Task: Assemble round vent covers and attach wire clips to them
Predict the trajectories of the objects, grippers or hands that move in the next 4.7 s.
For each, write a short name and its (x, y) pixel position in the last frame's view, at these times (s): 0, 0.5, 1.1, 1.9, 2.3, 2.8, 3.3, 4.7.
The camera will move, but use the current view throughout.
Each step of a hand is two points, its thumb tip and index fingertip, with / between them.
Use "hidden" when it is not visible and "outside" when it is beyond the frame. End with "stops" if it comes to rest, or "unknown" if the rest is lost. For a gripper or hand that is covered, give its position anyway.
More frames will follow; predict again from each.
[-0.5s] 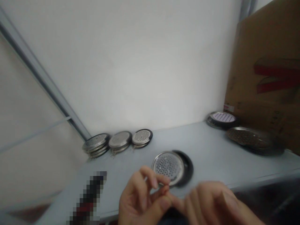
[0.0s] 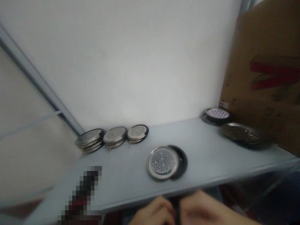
black plastic round holder: (178, 161) (178, 161) (176, 158) (192, 144) stops
perforated steel cover: (163, 162) (163, 162) (160, 165) (134, 174) (135, 173) (151, 165) (152, 165) (148, 174)
grey perforated insert disc: (163, 161) (163, 161) (160, 164) (135, 173) (136, 170) (153, 163) (132, 159) (125, 167)
shallow solid steel tray: hidden hidden hidden (158, 161) (158, 161) (172, 154) (172, 154) (167, 150)
right hand: outside (187, 222)/outside (188, 175)/(183, 163) (198, 160)/(196, 151) (167, 175)/(167, 172) (179, 166)/(179, 166) (180, 166)/(179, 167) (181, 168)/(176, 159)

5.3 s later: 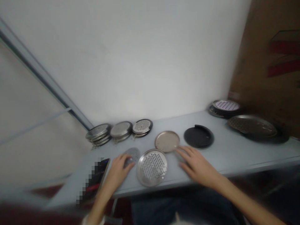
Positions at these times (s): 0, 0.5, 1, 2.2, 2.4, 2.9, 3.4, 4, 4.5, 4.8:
perforated steel cover: (152, 167) (152, 167) (152, 167) (152, 167) (152, 167) (155, 173) (155, 164) (147, 156) (145, 157) (145, 157)
grey perforated insert disc: (131, 158) (150, 138) (173, 142) (172, 143) stops
shallow solid steel tray: (167, 141) (169, 142) (174, 142) (173, 143) stops
left hand: (133, 163)/(132, 160) (151, 144)/(151, 138) (171, 147)/(174, 143) (166, 145)/(168, 140) (167, 149)/(168, 144) (164, 160)/(167, 155) (161, 178)/(168, 175) (153, 163)/(157, 161) (149, 163)/(154, 161) (150, 163)/(153, 163)
right hand: (181, 164)/(175, 150) (178, 153)/(176, 150) (186, 152)/(182, 143) (183, 152)/(181, 145) (184, 152)/(181, 144) (183, 153)/(180, 146) (182, 154)/(179, 151) (181, 154)/(181, 153) (180, 157)/(178, 152) (180, 156)/(178, 152)

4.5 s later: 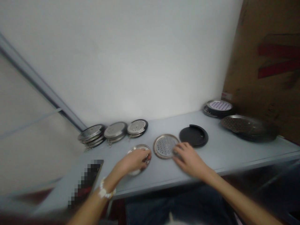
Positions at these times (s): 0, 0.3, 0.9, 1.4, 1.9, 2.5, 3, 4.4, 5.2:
perforated steel cover: (139, 159) (139, 159) (139, 159) (139, 159) (138, 158) (140, 162) (143, 169) (163, 153) (166, 156)
grey perforated insert disc: (166, 146) (166, 146) (166, 146) (166, 146) (166, 146) (168, 150) (169, 152) hidden hidden
shallow solid steel tray: (166, 146) (166, 146) (166, 146) (166, 146) (166, 146) (168, 150) (169, 152) (165, 161) (165, 162)
small wire clip: hidden hidden hidden (123, 154) hidden hidden hidden (118, 162) (118, 162)
left hand: (143, 165)/(148, 162) (144, 164)/(147, 164) (147, 161)/(147, 164) (121, 153)/(124, 156) (136, 172)/(134, 165) (137, 179)/(135, 173) (136, 189)/(135, 181) (153, 148)/(156, 151) (151, 152)/(156, 150)
right hand: (174, 157)/(172, 152) (175, 157)/(173, 153) (175, 156)/(172, 152) (174, 156)/(173, 153) (174, 156)/(173, 153) (171, 159)/(175, 155) (175, 155)/(177, 154) (171, 174)/(170, 142) (172, 177)/(169, 147)

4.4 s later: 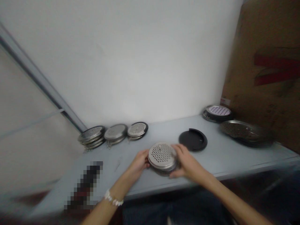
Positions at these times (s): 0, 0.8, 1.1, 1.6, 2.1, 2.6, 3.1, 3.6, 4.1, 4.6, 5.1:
black plastic round holder: (193, 140) (193, 140) (193, 140) (193, 140) (192, 140) (188, 149) (173, 164) (171, 163) (161, 159) stops
perforated steel cover: (163, 156) (165, 160) (165, 161) (165, 167) (164, 169) (163, 168) (168, 166) (165, 165) (158, 160) stops
left hand: (153, 151)/(156, 154) (151, 155)/(156, 153) (157, 159)/(158, 152) (164, 179)/(161, 159) (160, 178)/(158, 161) (170, 189)/(158, 159) (178, 195)/(167, 157) (132, 158)/(134, 156) (121, 161)/(121, 162) (118, 163)/(118, 160) (118, 171)/(115, 173)
right hand: (170, 177)/(170, 146) (171, 181)/(169, 150) (173, 184)/(169, 155) (174, 200)/(169, 160) (187, 152)/(187, 144) (197, 144)/(193, 137) (181, 155)/(178, 156) (182, 174)/(184, 168) (169, 167)/(167, 165) (161, 156)/(161, 160) (164, 150)/(165, 155)

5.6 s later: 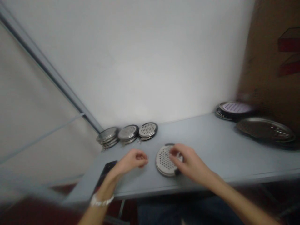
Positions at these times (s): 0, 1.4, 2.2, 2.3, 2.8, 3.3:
small wire clip: (147, 162) (167, 165) (168, 164) (168, 162) (170, 161) (172, 160)
left hand: (148, 163)/(147, 164) (170, 163)/(174, 165) (167, 162)/(174, 163) (167, 161)/(174, 162) (170, 160)/(172, 165) (172, 161)/(174, 165)
right hand: (171, 156)/(170, 158) (170, 169)/(174, 180) (169, 166)/(171, 177) (170, 166)/(169, 174) (171, 164)/(173, 170) (174, 163)/(175, 170)

